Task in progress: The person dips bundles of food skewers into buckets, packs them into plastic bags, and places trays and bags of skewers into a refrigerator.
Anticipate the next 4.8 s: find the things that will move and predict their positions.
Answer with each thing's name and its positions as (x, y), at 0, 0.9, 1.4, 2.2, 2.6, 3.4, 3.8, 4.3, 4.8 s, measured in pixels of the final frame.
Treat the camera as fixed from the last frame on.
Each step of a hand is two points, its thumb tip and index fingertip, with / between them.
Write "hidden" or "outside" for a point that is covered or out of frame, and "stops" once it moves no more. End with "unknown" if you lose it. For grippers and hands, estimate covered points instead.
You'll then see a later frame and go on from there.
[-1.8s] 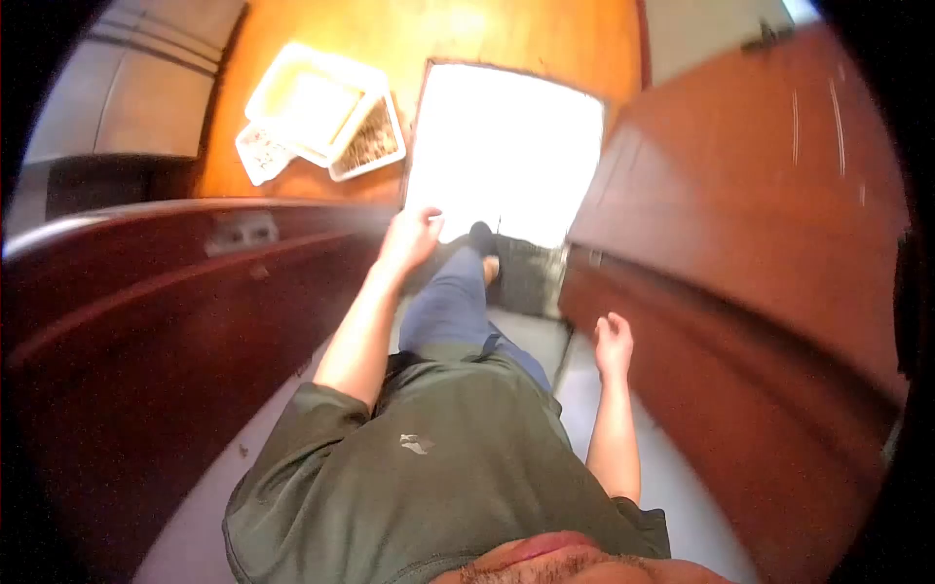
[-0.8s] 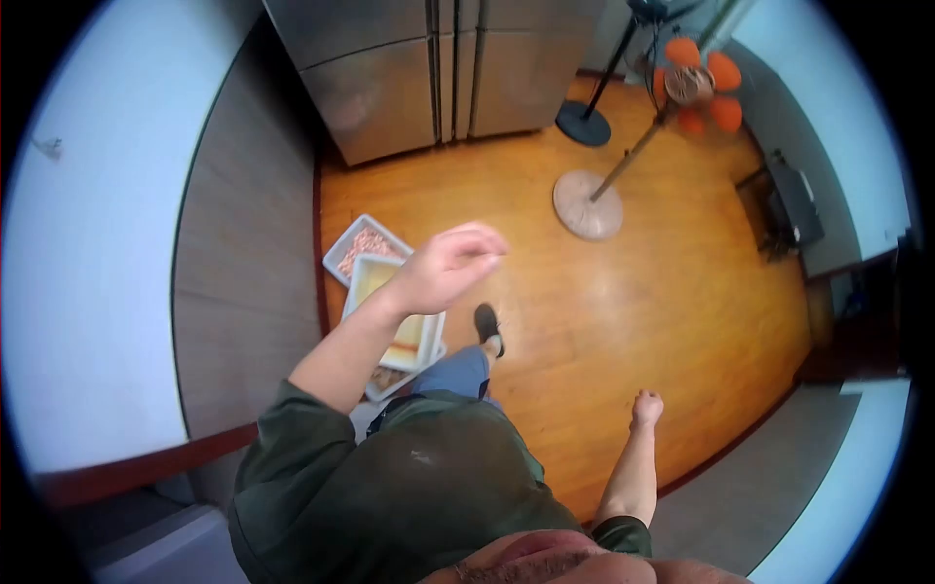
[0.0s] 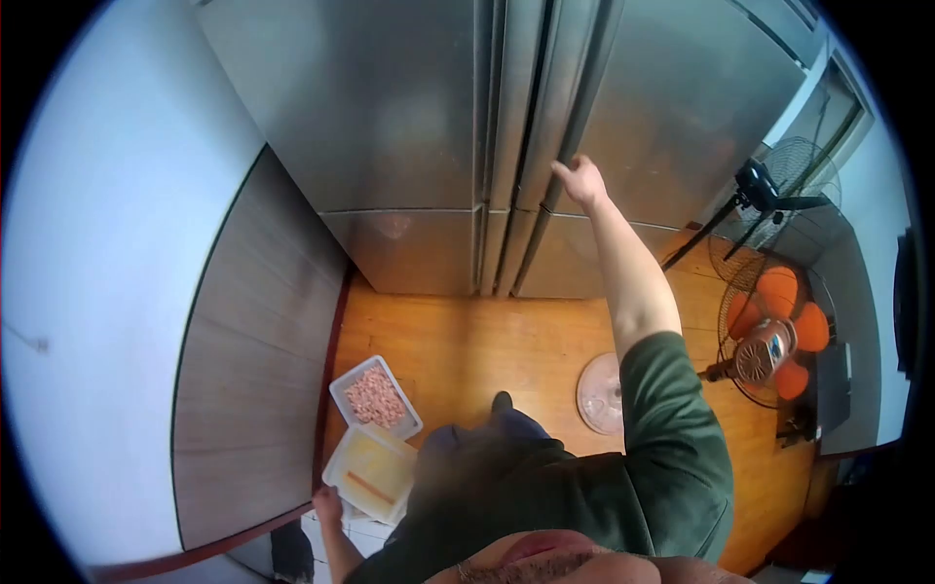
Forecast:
steel refrigerator door, right-hinged: (687, 109) (759, 144) (739, 141) stops
white tub of skewers covered with plastic: hidden (640, 42) (640, 42) (647, 47) (655, 46) (652, 40) (646, 38) (646, 64) (632, 58)
left hand: (329, 489)/(328, 491) (478, 177)/(476, 176) (530, 145)/(531, 140) (642, 45)/(637, 36) (651, 55)/(645, 44) (648, 53)/(643, 43) (641, 54)/(639, 44) (633, 42)/(625, 42) (525, 84)/(497, 77)
right hand: (555, 164)/(575, 160) (719, 308)/(760, 335) (705, 80)/(715, 82) (718, 58)/(706, 61) (669, 20)/(669, 12) (661, 22)/(657, 15) (665, 27)/(660, 20) (686, 31)/(676, 29) (729, 68)/(723, 65)

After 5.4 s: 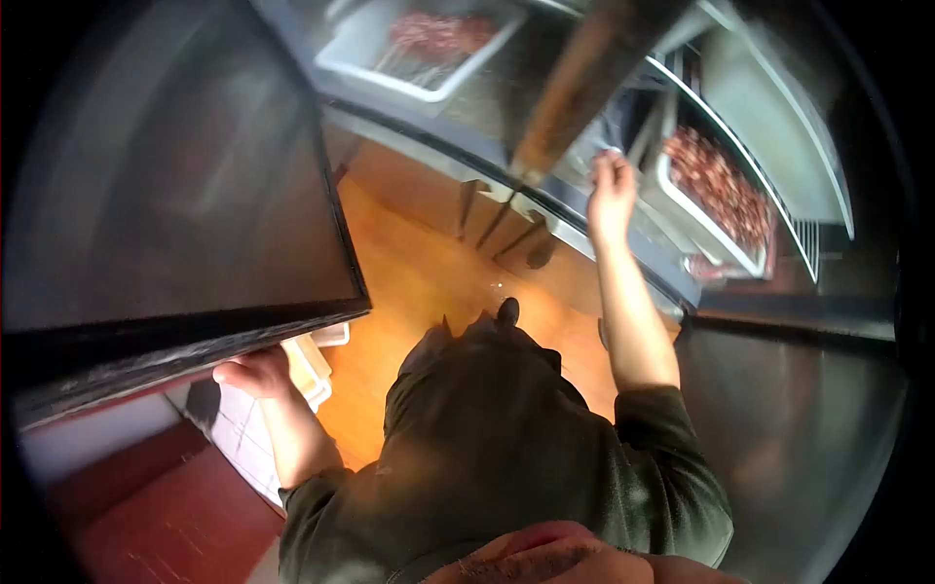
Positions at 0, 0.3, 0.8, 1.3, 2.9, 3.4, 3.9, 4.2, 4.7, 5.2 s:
steel refrigerator door, left-hinged: (183, 190) (155, 234) (194, 188) (195, 212) (211, 149) stops
large clear plastic bag: (621, 124) (581, 84) (586, 82) (600, 87) (433, 38) (413, 38) (354, 39) (340, 29) (348, 30) (358, 35)
small plastic bag of food: hidden hidden hidden hidden hidden (601, 48) (601, 48) (601, 48) (613, 66) (579, 38)
left hand: (214, 376)/(210, 310) (150, 394)/(142, 346) (84, 317)/(88, 307) (157, 350)/(168, 345) (408, 19)/(399, 27) (433, 53)/(417, 34) (344, 49)/(326, 47) (345, 53)/(329, 51) (352, 56)/(339, 50) (356, 60)/(345, 52)
right hand: (602, 160)/(602, 157) (627, 93)/(611, 82) (560, 64)/(601, 75) (578, 81)/(589, 74) (605, 111)/(597, 109) (600, 150)/(598, 146) (550, 68)/(555, 62) (587, 65)/(595, 62) (608, 61)/(617, 58) (559, 5)/(568, 10)

